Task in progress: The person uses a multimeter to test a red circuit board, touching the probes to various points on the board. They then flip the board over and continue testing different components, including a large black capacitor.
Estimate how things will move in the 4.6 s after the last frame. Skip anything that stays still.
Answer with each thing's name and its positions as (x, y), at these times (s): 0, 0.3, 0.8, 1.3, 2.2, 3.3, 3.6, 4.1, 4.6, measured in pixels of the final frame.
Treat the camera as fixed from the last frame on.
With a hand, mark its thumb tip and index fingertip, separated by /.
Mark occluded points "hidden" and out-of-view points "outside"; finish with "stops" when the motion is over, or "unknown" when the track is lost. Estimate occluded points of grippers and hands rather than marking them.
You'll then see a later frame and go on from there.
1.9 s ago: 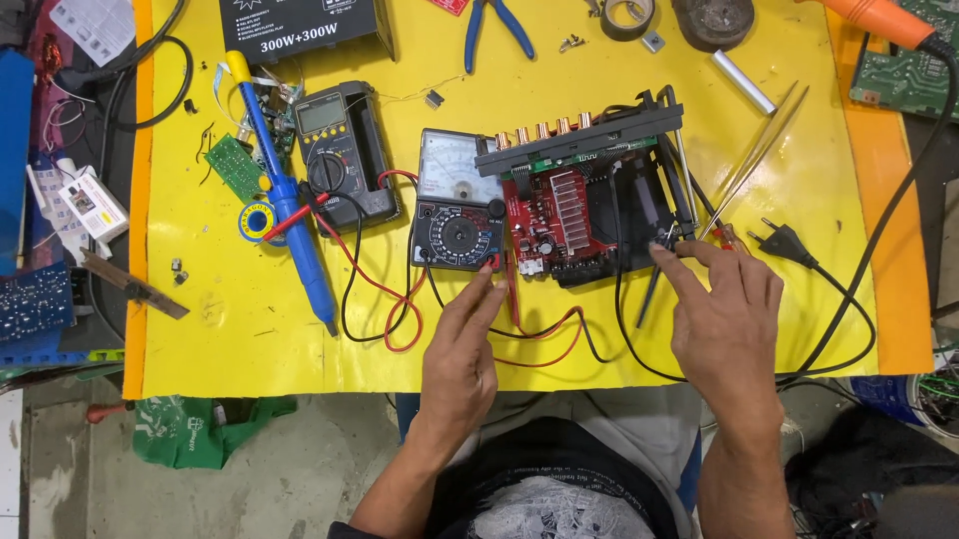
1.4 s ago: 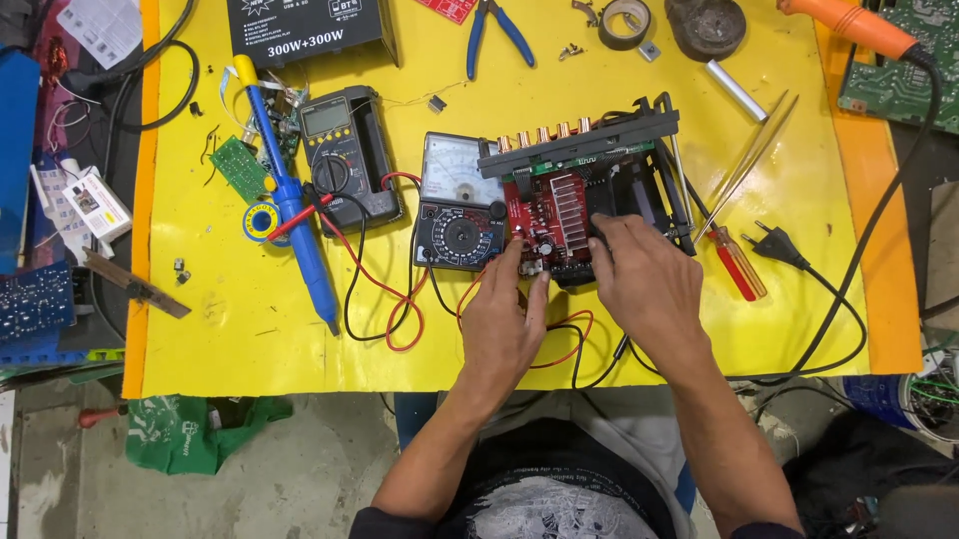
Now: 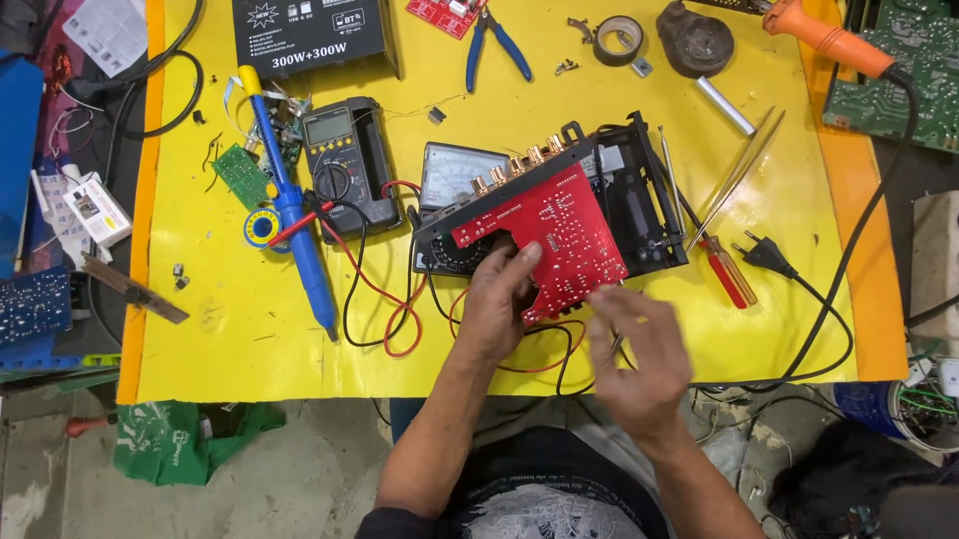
red circuit board with black connector panel: (551, 240) (565, 251) (562, 251) (561, 252) (571, 253) (540, 287) (532, 269) (546, 272) (548, 277)
blue-handled cutting pliers: (491, 42) (491, 42) (491, 42) (491, 42) (491, 42) (480, 34) (488, 30) (710, 115) (591, 277)
left hand: (539, 242)/(538, 246) (550, 249)/(553, 237) (559, 256)/(559, 235) (563, 262)/(563, 237) (526, 316)/(512, 263) (477, 287)/(474, 242) (470, 270)/(471, 223) (483, 275)/(475, 219) (486, 276)/(480, 219)
right hand: (590, 315)/(590, 296) (615, 286)/(609, 262) (611, 289)/(606, 262) (609, 294)/(604, 266) (574, 324)/(587, 301) (503, 53)/(521, 47) (541, 55)/(537, 60) (701, 147)/(699, 81) (583, 303)/(609, 238)

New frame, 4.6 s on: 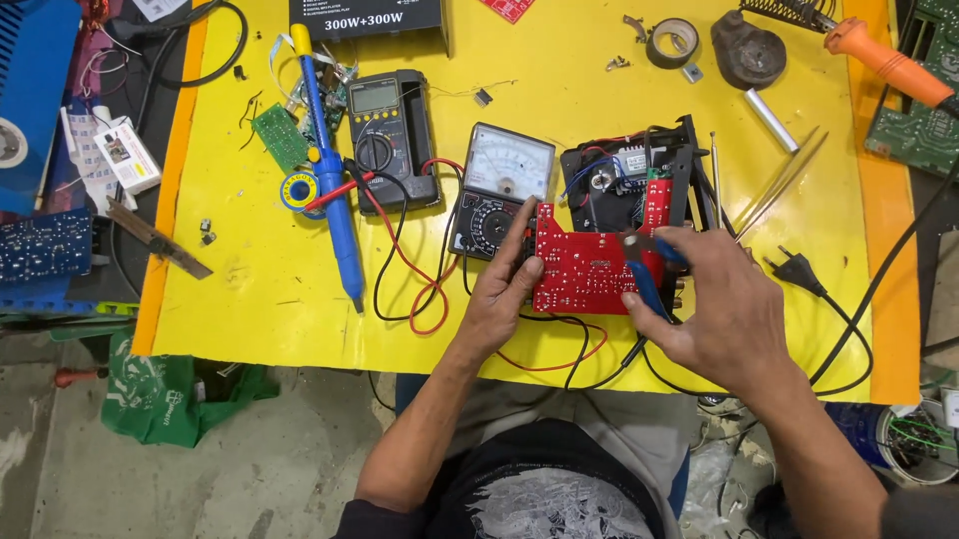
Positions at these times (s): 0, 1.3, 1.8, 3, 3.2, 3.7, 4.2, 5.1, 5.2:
red circuit board with black connector panel: (602, 266) (597, 266) (596, 268) (584, 265) (557, 272) (550, 270) (590, 229) (604, 234) (606, 234)
blue-handled cutting pliers: (647, 269) (603, 272) (602, 274) (740, 226) (698, 234) (655, 234) (672, 236) stops
left hand: (536, 260)/(531, 203) (533, 263)/(531, 205) (533, 262)/(530, 204) (512, 235)/(513, 194) (499, 224)/(509, 190) (519, 203)/(539, 180) (575, 143)/(569, 118) (200, 262)/(198, 203) (193, 263)/(190, 204)
right hand: (627, 296)/(665, 234) (600, 295)/(595, 244) (598, 295)/(596, 243) (712, 240)/(759, 213) (686, 250)/(726, 216) (665, 295)/(686, 209) (651, 306)/(666, 263) (654, 317)/(675, 249) (655, 312)/(673, 250)

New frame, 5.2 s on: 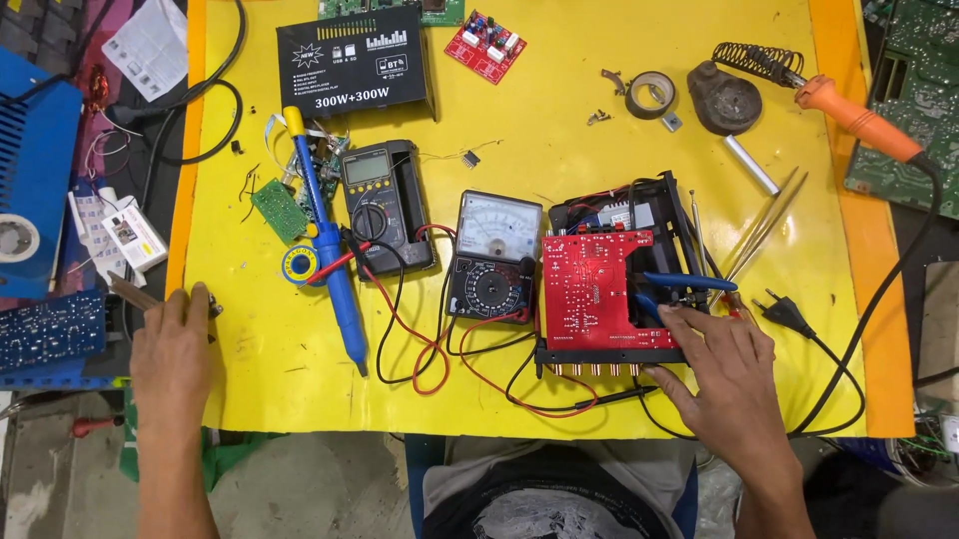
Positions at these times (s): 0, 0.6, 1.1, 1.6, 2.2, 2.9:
red circuit board with black connector panel: (599, 296) (577, 305) (577, 314) (574, 320) (589, 309) (602, 307)
metal utility knife: (141, 296) (176, 305) (310, 319) (505, 340) (532, 339) (560, 329)
left hand: (207, 342)/(201, 287) (162, 324)/(182, 297) (240, 278)/(234, 256) (500, 299)/(528, 302) (537, 312)/(553, 299) (576, 278)/(564, 303)
right hand: (652, 370)/(665, 313) (630, 383)/(645, 328) (622, 385)/(631, 339) (621, 392)/(626, 349) (621, 385)/(629, 345) (772, 177)/(760, 201)

